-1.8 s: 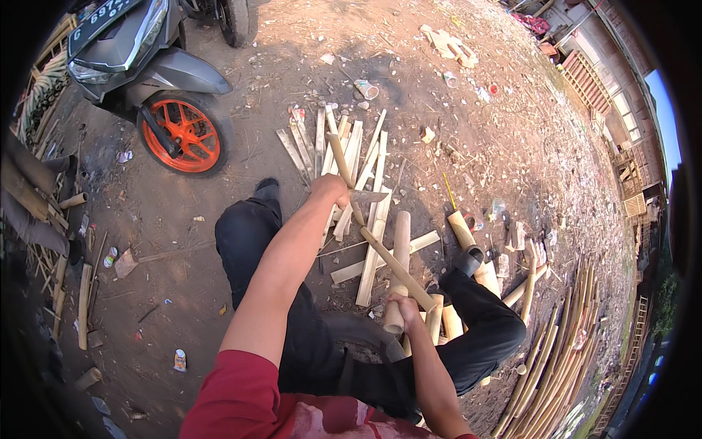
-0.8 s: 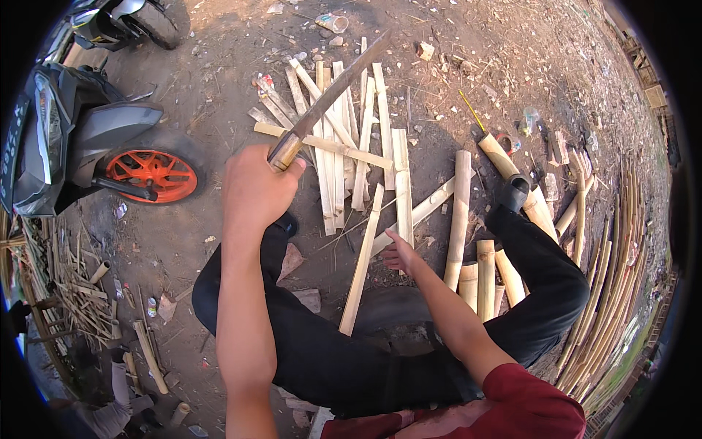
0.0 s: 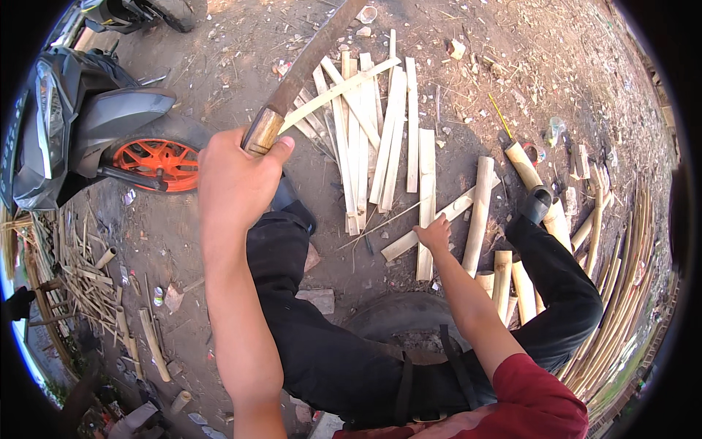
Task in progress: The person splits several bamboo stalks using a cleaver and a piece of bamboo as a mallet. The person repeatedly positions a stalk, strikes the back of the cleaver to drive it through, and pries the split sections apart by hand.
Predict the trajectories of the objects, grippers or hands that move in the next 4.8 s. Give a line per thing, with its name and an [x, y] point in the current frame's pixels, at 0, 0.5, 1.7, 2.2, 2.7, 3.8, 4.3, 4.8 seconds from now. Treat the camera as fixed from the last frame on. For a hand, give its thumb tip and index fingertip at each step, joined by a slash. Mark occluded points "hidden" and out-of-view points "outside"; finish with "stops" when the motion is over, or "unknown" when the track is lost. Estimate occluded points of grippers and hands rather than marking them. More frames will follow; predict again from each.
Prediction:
long cleaver with wooden handle: [305, 68] [337, 66] [393, 82] [384, 72] [403, 94] [505, 169] [531, 176] [526, 209]
split bamboo slat: [426, 203] [435, 198] [449, 206] [455, 205] [489, 103] [434, 196] [470, 200] [469, 205]
left hand: [286, 143]/[263, 166] [302, 143]/[277, 163] [356, 148]/[333, 145] [340, 154]/[320, 156] [364, 151]/[344, 147] [434, 220]/[420, 213] [448, 233]/[433, 229] [443, 243]/[433, 234]
right hand: [417, 227]/[444, 211] [428, 222]/[431, 217] [443, 236]/[451, 229] [443, 231]/[451, 230] [472, 146]/[465, 147] [426, 218]/[459, 195] [466, 199]/[479, 180] [462, 200]/[476, 182]

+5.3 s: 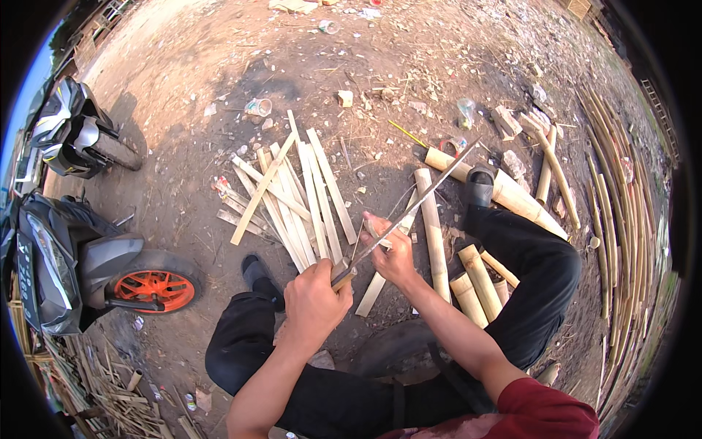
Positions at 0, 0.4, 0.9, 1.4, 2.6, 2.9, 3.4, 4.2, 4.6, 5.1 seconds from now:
long cleaver with wooden handle: [406, 214] [403, 209] [409, 215] [406, 217] [411, 216] [413, 216] [404, 201] [419, 198] [396, 184] [397, 171]
round bamboo mallet: [432, 234] [432, 234] [432, 234] [432, 234] [432, 234] [432, 234] [432, 234] [434, 231] [425, 218] hidden
split bamboo slat: [378, 235] [377, 234] [377, 238] [377, 237] [377, 235] [379, 236] [374, 222] [369, 217] [368, 214] [375, 211]
left hand: [343, 278]/[330, 276] [346, 277]/[332, 280] [345, 281]/[332, 280] [342, 281]/[330, 282] [347, 282]/[332, 281] [348, 282]/[333, 283] [343, 270]/[329, 269] [353, 268]/[338, 263] [342, 245]/[333, 243] [346, 231]/[341, 226]
right hand: [365, 236]/[366, 214] [365, 235]/[366, 214] [366, 240]/[365, 220] [365, 239]/[365, 218] [365, 237]/[366, 219] [370, 239]/[368, 220] [431, 282]/[463, 263] [434, 301]/[454, 280] [425, 274]/[424, 270] unknown

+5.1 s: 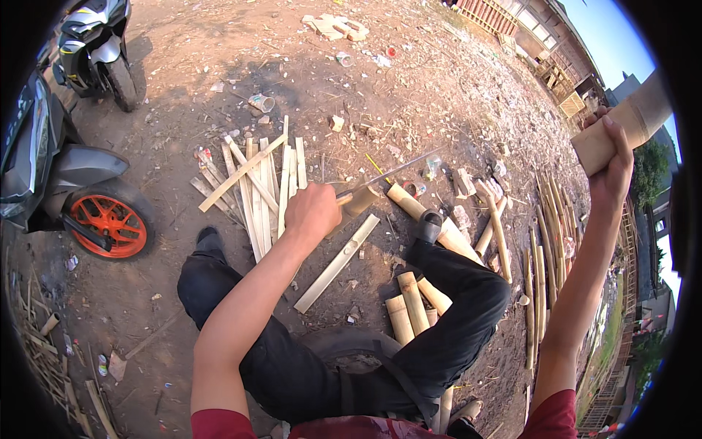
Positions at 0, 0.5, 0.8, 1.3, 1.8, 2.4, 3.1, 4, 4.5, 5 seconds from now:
long cleaver with wooden handle: [386, 175] [394, 176] [375, 162] [371, 192] [379, 194] [387, 196] [386, 198] [385, 205] [374, 192] [382, 179]
round bamboo mallet: [636, 115] [593, 160] [426, 207] [337, 235] [337, 235] [337, 235] [337, 235] [335, 251] [364, 247] [624, 184]
split bamboo slat: [360, 200] [366, 201] [352, 196] [350, 213] [350, 210] [349, 209] [346, 213] [352, 211] [350, 204] [355, 210]
left hand: [333, 209]/[329, 204] [332, 207]/[332, 206] [327, 206]/[322, 202] [325, 229]/[316, 227] [327, 231]/[317, 230] [329, 230]/[320, 228] [327, 236]/[317, 233] [317, 244]/[309, 239] [321, 235]/[309, 228] [328, 222]/[318, 216]
right hand: [612, 123]/[605, 112] [515, 211]/[530, 188] [395, 286]/[402, 276] [358, 236]/[377, 218] [360, 214]/[367, 208] [362, 213]/[369, 208] [359, 218]/[365, 213] [301, 299]/[326, 304] [352, 286]/[349, 283] [582, 186]/[589, 164]

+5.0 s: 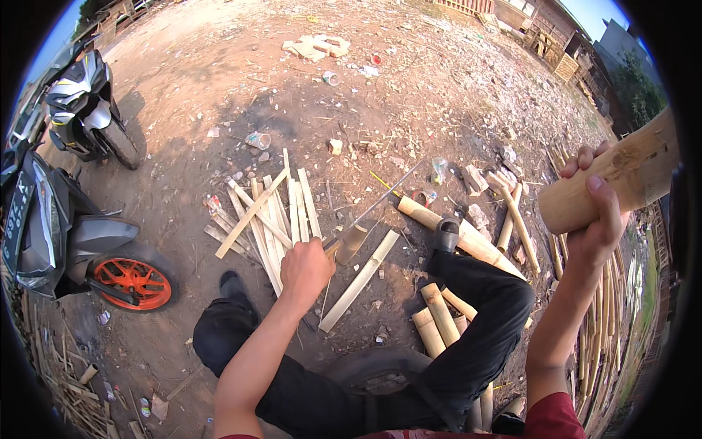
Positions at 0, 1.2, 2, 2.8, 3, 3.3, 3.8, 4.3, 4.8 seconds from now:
long cleaver with wooden handle: [373, 206] [360, 211] [341, 235] [343, 234] [346, 235] [340, 247] [347, 243] stops
round bamboo mallet: [625, 170] [449, 100] [607, 71] [542, 64] [545, 149] [397, 201] [393, 271] [501, 163] [498, 136]
split bamboo slat: [351, 243] [345, 237] [345, 233] [345, 223] [347, 221] [345, 228] [351, 226] [356, 221] [361, 215]
left hand: [326, 259]/[316, 255] [326, 253]/[318, 249] [332, 252]/[322, 250] [334, 253]/[325, 250] [338, 253]/[327, 249] [328, 263]/[322, 259] [331, 260]/[328, 255] [333, 261]/[329, 254] [336, 260]/[335, 259]
right hand: [577, 182]/[583, 150] [460, 213]/[465, 197] [557, 126]/[558, 103] [487, 170]/[492, 147] [445, 220]/[463, 199] [421, 281]/[425, 266] [399, 314]/[403, 304] [422, 276]/[432, 261] [447, 235]/[453, 226]

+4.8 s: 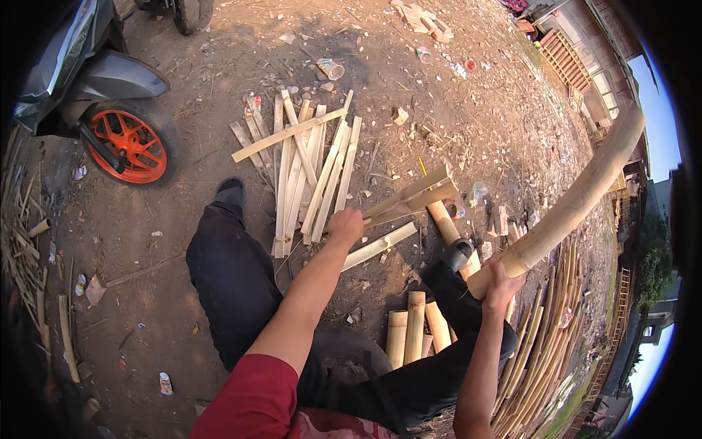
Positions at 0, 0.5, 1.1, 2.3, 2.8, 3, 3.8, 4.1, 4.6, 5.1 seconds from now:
long cleaver with wooden handle: [375, 217] [356, 229] [343, 143] [289, 114] [303, 119] [331, 110] [408, 206] [434, 238] [431, 247] [431, 248]
round bamboo mallet: [570, 209] [410, 271] [395, 258] stops
split bamboo slat: [408, 195] [344, 298] [333, 281] [329, 143] stops
pale bamboo strip: hidden [320, 221] [318, 204] stops
wide split bamboo slat: [375, 248] [375, 248] [375, 248] [358, 259] [371, 237] [398, 195] [358, 242] [392, 244] [400, 252] [406, 250]
left hand: [355, 224]/[353, 222] [338, 242]/[335, 241] [305, 171]/[295, 166] [252, 156]/[228, 164] [266, 160]/[246, 165] [293, 159]/[277, 159] [353, 243]/[341, 234] [371, 269]/[360, 261] [366, 286]/[352, 277] [369, 289]/[354, 279]
right hand: [484, 262]/[490, 257] [393, 311]/[395, 307] [312, 316]/[331, 311] [331, 268]/[330, 273] [375, 238]/[368, 234] [367, 249]/[368, 234] [355, 273]/[386, 253] [387, 261]/[402, 245] [395, 262]/[410, 248] [401, 260]/[413, 250]

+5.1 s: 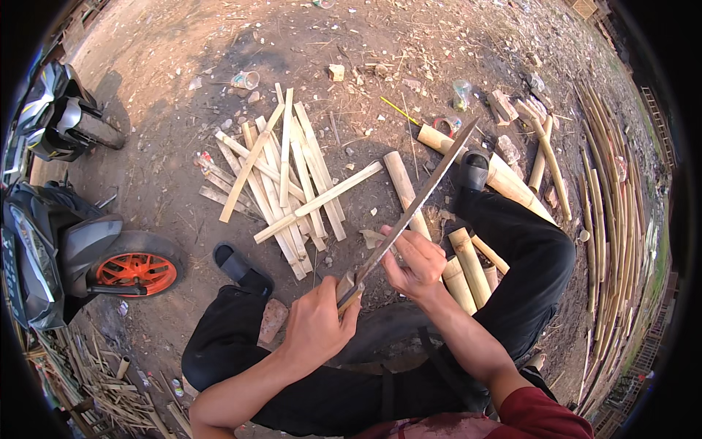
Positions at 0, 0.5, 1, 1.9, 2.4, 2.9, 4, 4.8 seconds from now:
long cleaver with wooden handle: [408, 215] [388, 201] [377, 204] [390, 182] [399, 181] [363, 238] [364, 220] [356, 217]
round bamboo mallet: [411, 211] [411, 211] [402, 220] hidden [620, 93] [367, 156] [414, 209] [398, 191]
wide split bamboo slat: [375, 238] [362, 232] [360, 231] [366, 231] [371, 229] [379, 233] [372, 215] [366, 207]
left hand: [357, 298]/[338, 296] [344, 296]/[326, 293] [331, 287]/[318, 281] [331, 249]/[319, 245] [337, 247]/[334, 242] [338, 257]/[334, 249] [332, 247]/[330, 241] [327, 235]/[325, 230]
right hand: [383, 246]/[387, 230] [421, 277]/[447, 261] [408, 276]/[424, 262] [584, 269]/[599, 222] [570, 276]/[578, 200] [457, 288]/[463, 238] [439, 287]/[446, 256] [436, 276]/[449, 246]

